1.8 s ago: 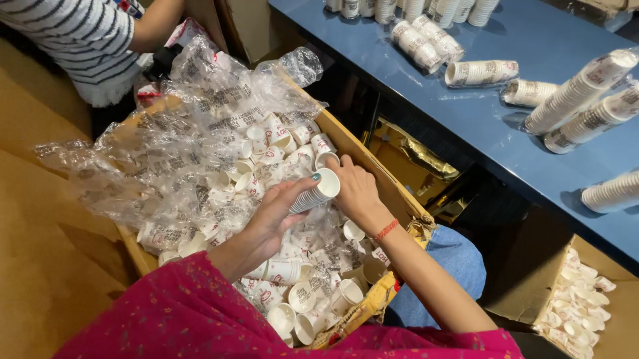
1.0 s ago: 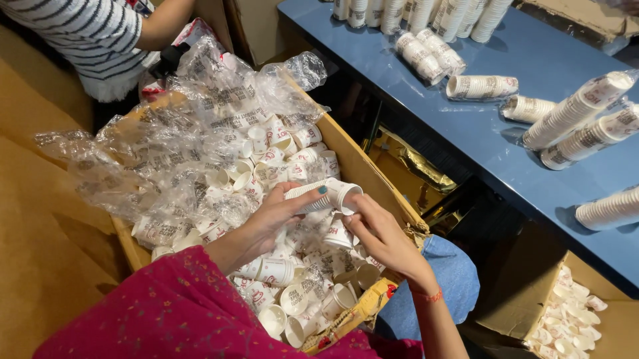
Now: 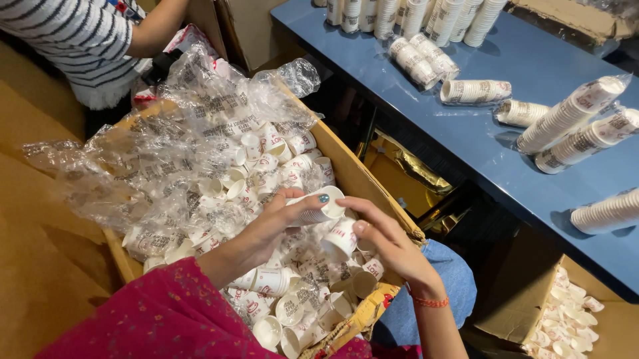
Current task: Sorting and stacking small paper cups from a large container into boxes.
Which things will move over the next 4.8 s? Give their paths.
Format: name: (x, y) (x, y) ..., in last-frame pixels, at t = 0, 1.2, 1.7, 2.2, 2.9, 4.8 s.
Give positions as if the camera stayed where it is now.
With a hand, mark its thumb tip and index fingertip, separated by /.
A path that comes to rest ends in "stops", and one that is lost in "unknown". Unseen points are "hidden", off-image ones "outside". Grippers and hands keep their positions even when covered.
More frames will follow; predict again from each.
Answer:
tall stack of white paper cups: (313, 206) (329, 202) (349, 221) (319, 241) (555, 161) (571, 167)
left hand: (319, 204)/(308, 195) (326, 223)/(292, 166) (337, 241)/(305, 181) (258, 224)/(264, 178) (281, 251)/(293, 232) unknown
right hand: (356, 226)/(339, 205) (354, 220)/(346, 193) (363, 265)/(354, 213) (357, 286)/(363, 245) (516, 169)/(543, 174) (589, 212)/outside

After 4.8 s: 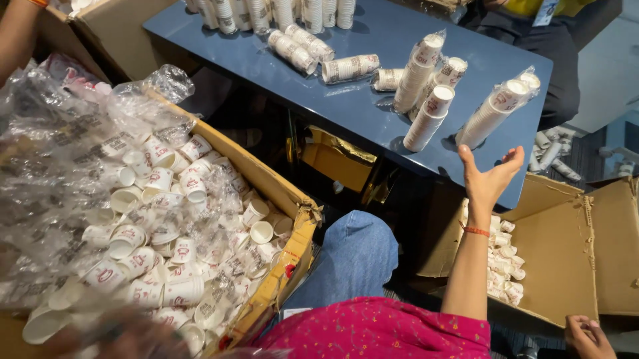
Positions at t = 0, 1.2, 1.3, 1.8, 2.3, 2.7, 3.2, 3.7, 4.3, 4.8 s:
tall stack of white paper cups: (427, 120) (427, 120) (427, 120) (427, 120) (427, 120) (427, 120) (428, 117) (376, 198) (357, 234) (351, 246)
clear printed plastic sleeve: hidden (441, 256) (439, 247) (462, 156) (459, 93) (432, 117) (427, 120) (376, 203) (357, 234) (351, 247)
right hand: (459, 149)/(519, 146) (424, 211)/(416, 235) (431, 211)/(422, 228) (462, 171)/(454, 150) (458, 111)/(455, 106) (427, 138)/(437, 141) (425, 147)/(440, 119) (378, 230)/(389, 207) (375, 257)/(379, 249) (370, 265)/(374, 262)

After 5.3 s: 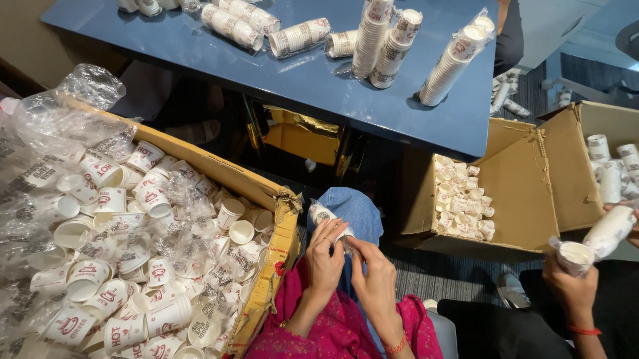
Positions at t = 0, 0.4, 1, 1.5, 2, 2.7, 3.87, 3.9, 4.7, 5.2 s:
tall stack of white paper cups: (332, 225) (330, 227) (334, 220) (363, 217) (489, 134) (470, 71) hidden hidden (364, 117) (364, 117)
clear printed plastic sleeve: (332, 225) (330, 227) (334, 220) (363, 217) (489, 134) (470, 71) hidden hidden (364, 117) (364, 117)
short stack of white paper cups: hidden hidden hidden hidden hidden hidden hidden hidden (163, 245) (189, 233)
left hand: (336, 240)/(344, 223) (342, 245)/(345, 228) (365, 255)/(342, 217) (392, 277)/(384, 241) (365, 253)/(350, 228) (361, 245)/(348, 222) (169, 308)/(163, 280) (178, 309)/(169, 278) (149, 262)/(150, 228) (106, 256)/(110, 211)
right hand: (520, 252)/(512, 244) (595, 258)/(576, 248) (594, 261)/(580, 246) (539, 256)/(527, 242) (434, 157)/(452, 139) (429, 102)/(463, 89) (206, 265)/(190, 241) (203, 273)/(186, 252) (164, 267)/(155, 227) (176, 254)/(168, 224)

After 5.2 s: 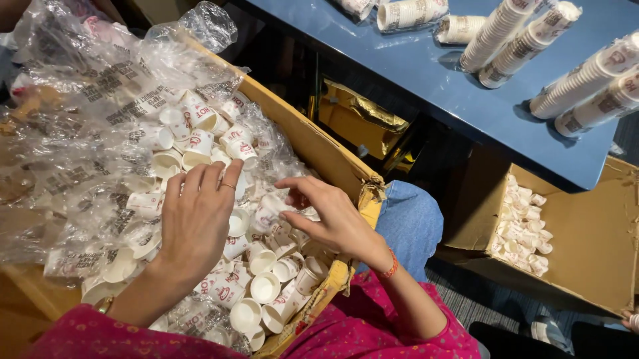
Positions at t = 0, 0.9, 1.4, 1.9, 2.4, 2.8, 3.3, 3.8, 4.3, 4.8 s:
short stack of white paper cups: (298, 199) (298, 191) (287, 200) (296, 178) (294, 186) (284, 206) (301, 177) (287, 200) (286, 207) (296, 186)
small white paper cup: (236, 185) (238, 175) (278, 194) hidden hidden hidden hidden hidden hidden hidden
small white paper cup: hidden hidden hidden hidden (249, 197) (275, 192) hidden hidden hidden hidden
small white paper cup: hidden hidden hidden hidden hidden hidden hidden (264, 177) (280, 204) hidden
left hand: (215, 199)/(229, 158) (237, 195)/(236, 154) (279, 213)/(273, 191) (270, 215)/(266, 196) (269, 217)/(252, 205) (272, 203)/(272, 192) (284, 226)/(269, 208) (250, 189)/(247, 182) (274, 215)/(281, 198) (237, 227)/(235, 202)
right hand: (282, 217)/(280, 185) (285, 210)/(292, 175) (284, 225)/(288, 163) (290, 193)/(292, 175) (286, 201)/(292, 184) (276, 226)/(277, 168) (296, 189)/(303, 167) (290, 220)/(283, 169) (283, 224)/(276, 174) (286, 202)/(294, 178)

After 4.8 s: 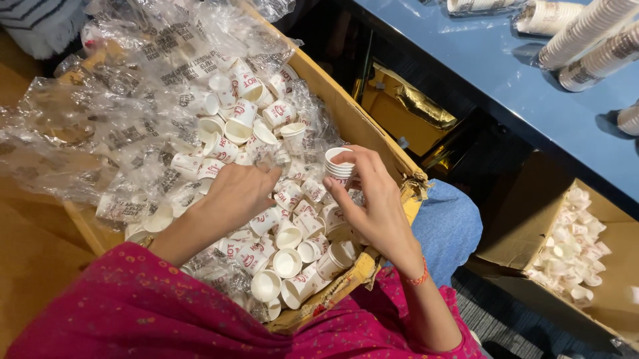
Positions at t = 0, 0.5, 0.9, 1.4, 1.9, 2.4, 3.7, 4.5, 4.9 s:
short stack of white paper cups: (339, 166) (321, 188) (316, 195) (322, 182) (320, 199) (311, 198) (328, 174) (322, 191) (341, 159)
small white paper cup: hidden (291, 181) (308, 186) hidden hidden hidden hidden hidden hidden
small white paper cup: hidden hidden hidden hidden hidden hidden (287, 176) (304, 183) hidden
left hand: (272, 200)/(273, 176) (283, 169)/(287, 157) (301, 177)/(308, 164) (268, 230)/(267, 204) (297, 210)/(305, 175) (302, 184)/(305, 139) (268, 162)/(268, 161) (288, 165)/(289, 159) (294, 165)/(302, 149)
right hand: (328, 180)/(338, 157) (317, 208)/(319, 153) (309, 216)/(306, 155) (322, 203)/(325, 175) (322, 222)/(324, 167) (310, 223)/(307, 161) (319, 193)/(332, 165) (315, 210)/(317, 155) (327, 185)/(338, 134)

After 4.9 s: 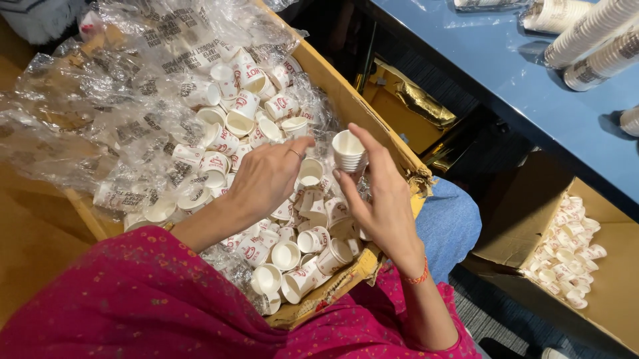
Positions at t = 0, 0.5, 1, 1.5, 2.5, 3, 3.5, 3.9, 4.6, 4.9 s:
short stack of white paper cups: (349, 154) (332, 172) (332, 178) (339, 161) (354, 154) (346, 157) (338, 164) (329, 173) (323, 192) (355, 153)
small white paper cup: (310, 174) (308, 136) (318, 169) hidden hidden hidden hidden hidden hidden hidden
small white paper cup: hidden hidden hidden hidden hidden hidden (301, 149) (297, 162) (311, 187) hidden
left hand: (298, 159)/(307, 142) (297, 150)/(300, 144) (322, 186)/(320, 179) (302, 201)/(312, 185) (307, 167)/(312, 152) (312, 223)/(315, 209) (278, 149)/(289, 133) (287, 154)/(298, 142) (309, 186)/(304, 145) (307, 171)/(310, 166)
right hand: (334, 180)/(347, 128) (337, 194)/(335, 144) (331, 200)/(322, 144) (334, 181)/(345, 146) (340, 181)/(355, 128) (336, 179)/(357, 130) (333, 186)/(346, 136) (334, 201)/(334, 141) (329, 215)/(315, 150) (342, 178)/(369, 127)

